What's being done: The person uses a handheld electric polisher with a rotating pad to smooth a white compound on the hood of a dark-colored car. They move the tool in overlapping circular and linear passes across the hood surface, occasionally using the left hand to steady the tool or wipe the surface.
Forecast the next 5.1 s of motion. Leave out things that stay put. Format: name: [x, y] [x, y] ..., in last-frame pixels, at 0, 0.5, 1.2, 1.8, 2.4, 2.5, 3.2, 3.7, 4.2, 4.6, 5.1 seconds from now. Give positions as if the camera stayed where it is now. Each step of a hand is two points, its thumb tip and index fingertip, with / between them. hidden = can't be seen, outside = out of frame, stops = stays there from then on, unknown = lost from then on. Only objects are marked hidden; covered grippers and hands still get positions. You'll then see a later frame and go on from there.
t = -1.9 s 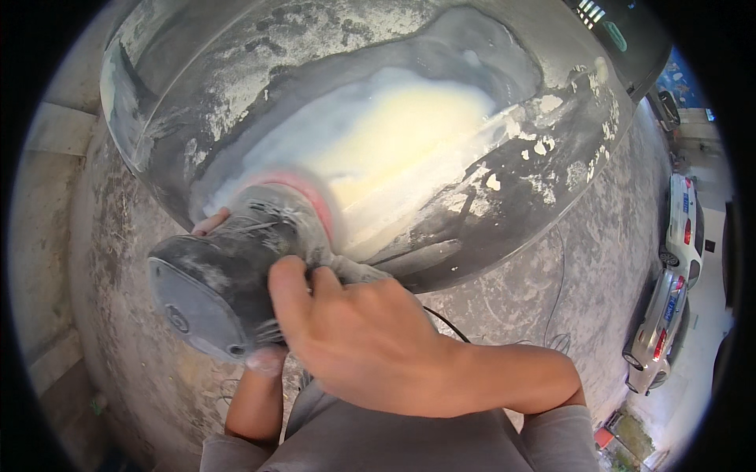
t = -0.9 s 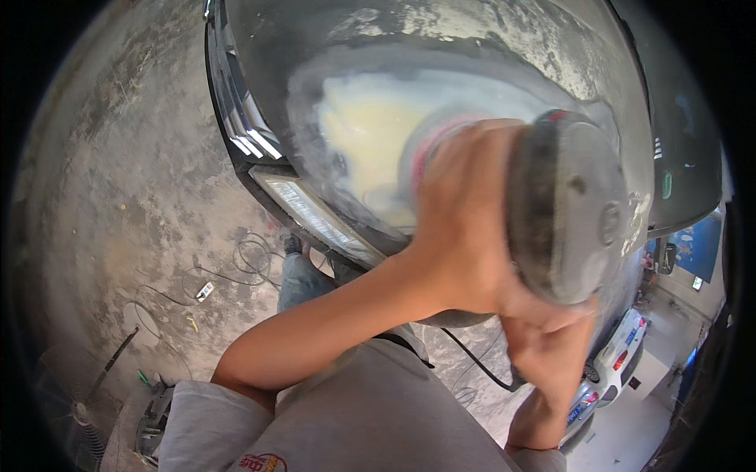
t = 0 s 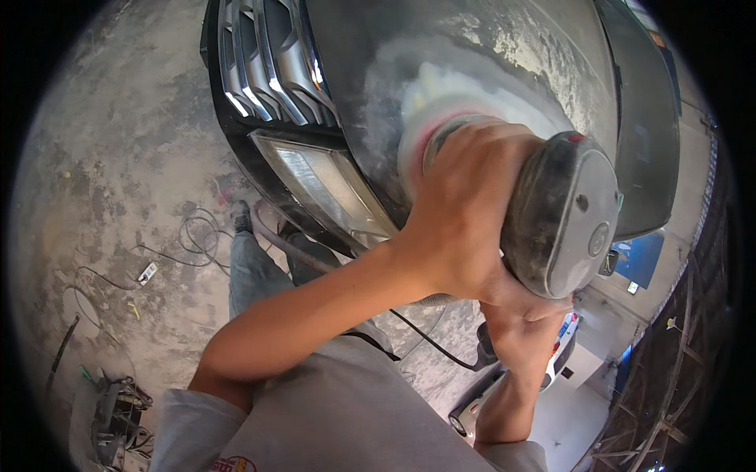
gray electric polisher with red pad: [520, 195] [477, 214] [530, 207] [600, 219] [539, 136] [554, 133] [614, 190] [623, 192] [616, 192] [616, 211] [569, 192]
left hand: [536, 284]/[532, 154] [507, 297]/[477, 143] [548, 289]/[528, 173] [604, 267]/[604, 196] [592, 235]/[495, 68] [591, 208]/[516, 72] [622, 230]/[611, 179] [626, 218]/[623, 175] [616, 224]/[615, 188] [614, 241]/[612, 189] [535, 194]/[539, 113]
right hand: [484, 294]/[490, 261] [452, 304]/[500, 221] [496, 301]/[529, 242] [574, 257]/[577, 248] [498, 249]/[523, 152] [522, 229]/[540, 150] [589, 225]/[595, 201] [602, 223]/[593, 216] [593, 218]/[598, 206] [593, 232]/[588, 239] [553, 242]/[548, 242]

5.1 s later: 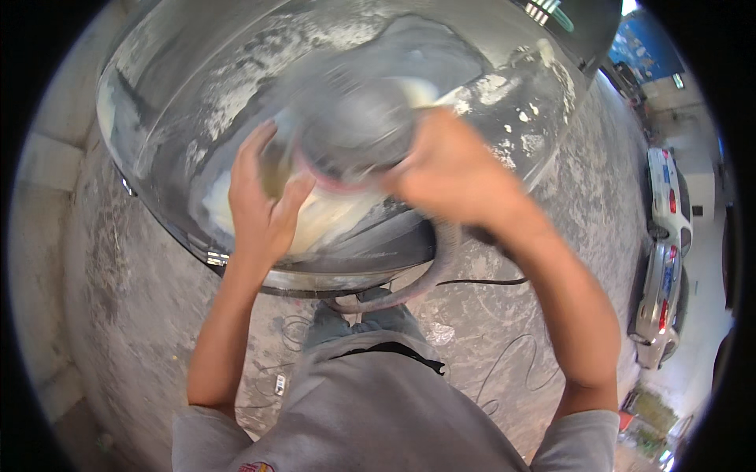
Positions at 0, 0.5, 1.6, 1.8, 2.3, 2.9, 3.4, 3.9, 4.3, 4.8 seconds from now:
gray electric polisher with red pad: [352, 127] [439, 83] [331, 323] [366, 312] [342, 309] [333, 314] [336, 312] [363, 300] [360, 294] [371, 289]
left hand: [324, 174]/[269, 123] [309, 279]/[281, 239] [366, 411]/[303, 316] [404, 387]/[349, 304] [378, 374]/[284, 311] [360, 378]/[278, 318] [357, 369]/[271, 318] [397, 340]/[323, 287] [391, 330]/[333, 274] [385, 322]/[323, 270]
right hand: [380, 185]/[411, 175] [462, 118]/[473, 125] [356, 372]/[369, 331] [385, 361]/[402, 327] [359, 373]/[388, 325] [367, 385]/[382, 329] [386, 387]/[399, 333] [382, 366]/[408, 311] [387, 367]/[408, 307] [393, 372]/[417, 321]

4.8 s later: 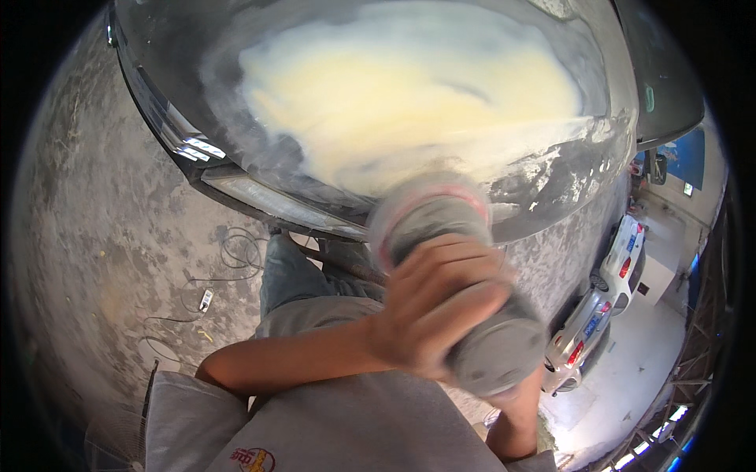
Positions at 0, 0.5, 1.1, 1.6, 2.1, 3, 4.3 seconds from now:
gray electric polisher with red pad: [463, 289] [475, 289] [461, 287] [423, 295] [493, 270] [525, 258] [384, 302]
left hand: [500, 350]/[490, 284] [505, 335]/[493, 266] [504, 356]/[503, 252] [473, 376]/[437, 289] [531, 345]/[540, 243] [576, 331]/[584, 224] [417, 369]/[337, 334]
right hand: [439, 379]/[471, 326] [449, 371]/[483, 313] [439, 372]/[475, 305] [416, 379]/[452, 317] [462, 363]/[502, 293] [500, 345]/[525, 290] [408, 390]/[432, 330]

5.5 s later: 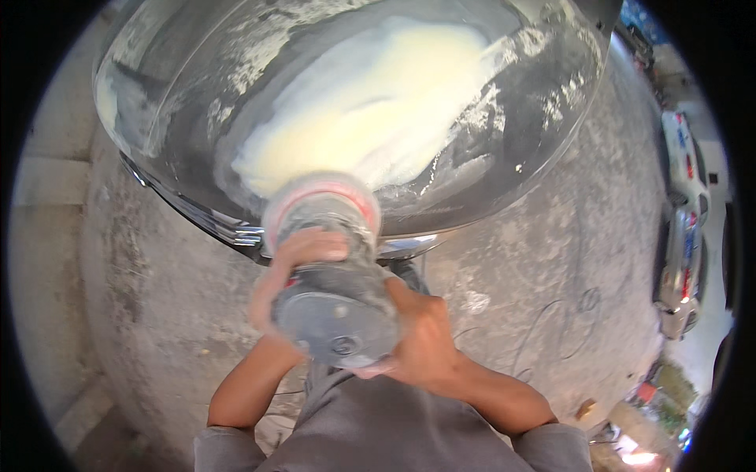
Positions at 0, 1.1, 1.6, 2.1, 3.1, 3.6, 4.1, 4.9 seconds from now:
gray electric polisher with red pad: [331, 277] [320, 198] [421, 103] [380, 143] [501, 52] [504, 61] [509, 51] [502, 49]
left hand: [359, 317]/[307, 241] [385, 325]/[236, 107] [457, 117]/outside [426, 125]/outside [582, 85]/outside [582, 67]/outside [594, 112]/outside [588, 114]/outside
right hand: [350, 362]/[381, 304] [290, 320]/[339, 256] [380, 211]/[416, 178] [350, 276]/[377, 227] [468, 155]/[465, 132] [475, 147]/[468, 119] [467, 136]/[469, 121] [475, 139]/[486, 122]

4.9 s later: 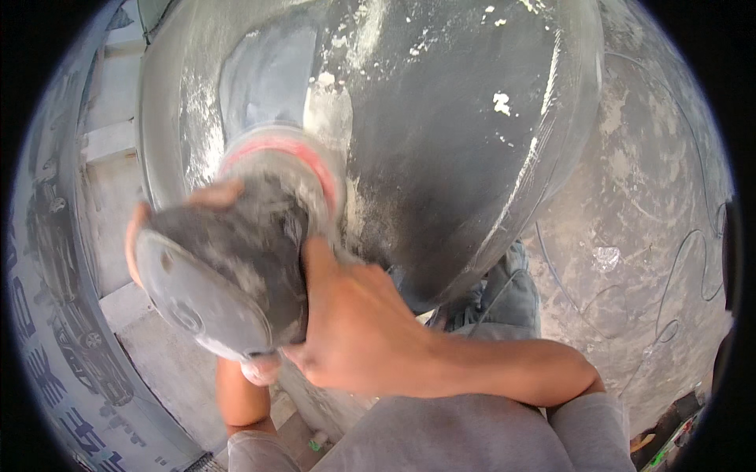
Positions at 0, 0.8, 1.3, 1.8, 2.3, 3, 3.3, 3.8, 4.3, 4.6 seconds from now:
gray electric polisher with red pad: [242, 248] [223, 232] [211, 170] [209, 134] [213, 168] [218, 220] [217, 36] [232, 146] [252, 148] [252, 58]
left hand: [277, 345]/[144, 226] [244, 320]/[137, 189] [210, 264]/[132, 143] [195, 229]/[135, 137] [180, 257]/[133, 163] [209, 317]/[145, 207] [242, 16]/[160, 30] [249, 230]/[186, 186] [348, 273]/[316, 242] [337, 311]/[314, 289]
right hand: [289, 339]/[316, 287] [278, 325]/[300, 267] [256, 279]/[300, 214] [266, 249]/[302, 194] [274, 258]/[304, 199] [290, 287]/[315, 227] [296, 115]/[324, 84] [276, 187]/[323, 136] [296, 178]/[300, 137] [301, 70]/[327, 54]

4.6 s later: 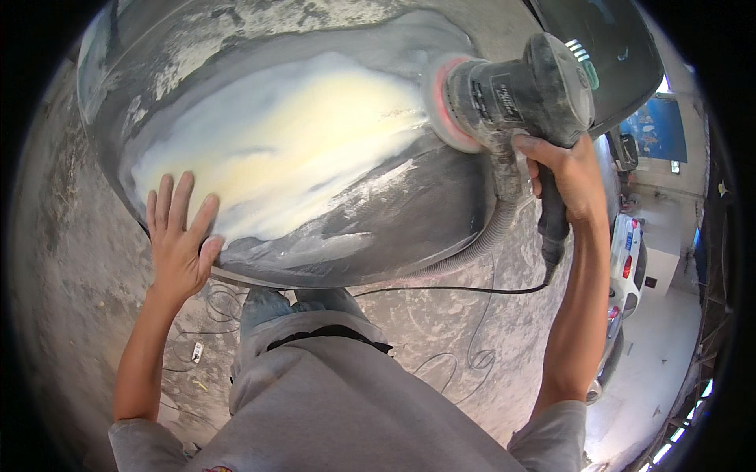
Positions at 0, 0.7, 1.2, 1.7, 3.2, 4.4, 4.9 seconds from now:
gray electric polisher with red pad: [510, 99] [478, 113] [518, 125] [494, 117] [416, 121] [465, 114] [454, 122]
left hand: [217, 236]/[215, 193] [200, 217]/[172, 172] [191, 215]/[180, 173] [221, 217]/[167, 196] [490, 185]/[344, 155] [553, 187]/[451, 117] [530, 183]/[414, 128]
right hand: [515, 141]/[519, 150] [485, 168]/[490, 168] [517, 186]/[523, 170] [512, 178]/[540, 130] [497, 179]/[484, 76] [518, 167]/[514, 98] [537, 165]/[518, 92]

